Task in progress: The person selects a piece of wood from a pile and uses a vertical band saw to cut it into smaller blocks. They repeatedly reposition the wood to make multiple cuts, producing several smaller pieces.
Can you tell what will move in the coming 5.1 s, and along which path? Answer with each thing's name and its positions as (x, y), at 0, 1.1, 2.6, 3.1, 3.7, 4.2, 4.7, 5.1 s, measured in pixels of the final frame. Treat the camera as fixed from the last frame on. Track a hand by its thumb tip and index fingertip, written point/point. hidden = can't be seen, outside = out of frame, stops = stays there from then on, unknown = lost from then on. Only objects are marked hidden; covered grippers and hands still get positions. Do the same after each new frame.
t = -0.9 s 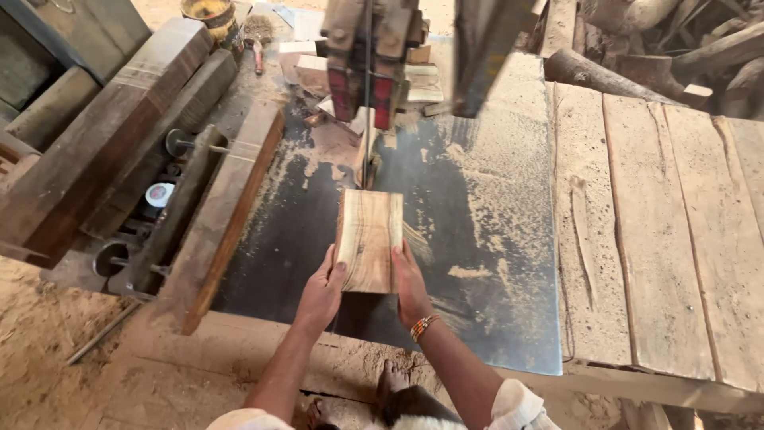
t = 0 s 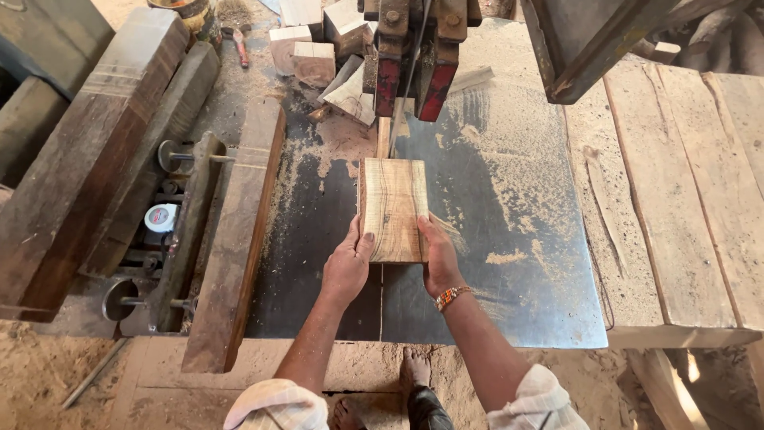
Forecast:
rectangular pale wood block with curved pencil lines: (393, 210) (397, 209) (400, 202) (402, 205) (402, 202) (401, 200) stops
left hand: (370, 232)/(356, 216) (373, 229)/(360, 213) (373, 221)/(361, 205) (375, 225)/(363, 208) (374, 222)/(363, 206) (375, 218)/(363, 202) (374, 217)/(363, 196) (376, 213)/(365, 193)
right hand: (423, 217)/(411, 209) (428, 213)/(418, 204) (427, 214)/(422, 198) (428, 219)/(427, 203) (428, 214)/(426, 200) (426, 212)/(446, 190) (398, 253)/(422, 196) (401, 251)/(424, 192)

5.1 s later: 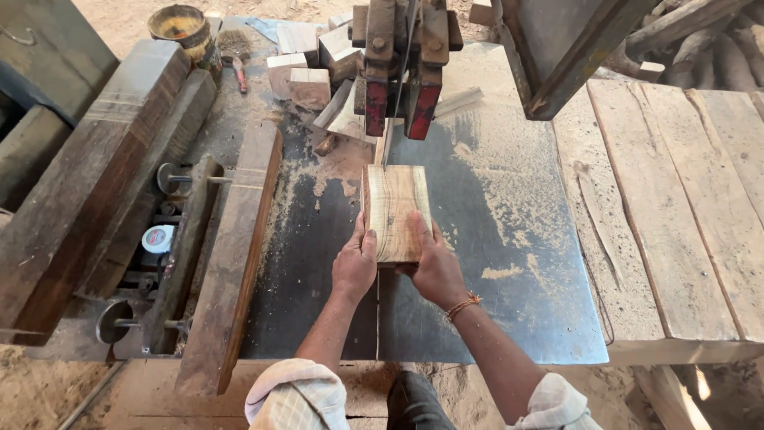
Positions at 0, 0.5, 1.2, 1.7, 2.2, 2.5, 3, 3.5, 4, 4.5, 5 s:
rectangular pale wood block with curved pencil lines: (396, 214) (394, 214) (396, 213) (398, 209) (397, 205) (398, 204) (398, 201) (398, 198) (396, 197) (395, 193) (394, 190)
left hand: (371, 232)/(360, 212) (368, 229)/(360, 212) (368, 219)/(364, 208) (370, 218)/(364, 204) (369, 213)/(363, 200) (369, 211)/(365, 199) (370, 207)/(368, 201) (369, 203)/(369, 199) (368, 202)/(363, 191) (367, 199)/(361, 189) (368, 194)/(361, 184)
right hand: (397, 269)/(418, 210) (393, 267)/(420, 211) (399, 264)/(425, 208) (398, 263)/(425, 205) (398, 258)/(425, 202) (398, 257)/(427, 200) (398, 254)/(428, 197) (397, 252)/(428, 196) (395, 250)/(425, 194) (395, 245)/(425, 189) (396, 242)/(424, 185)

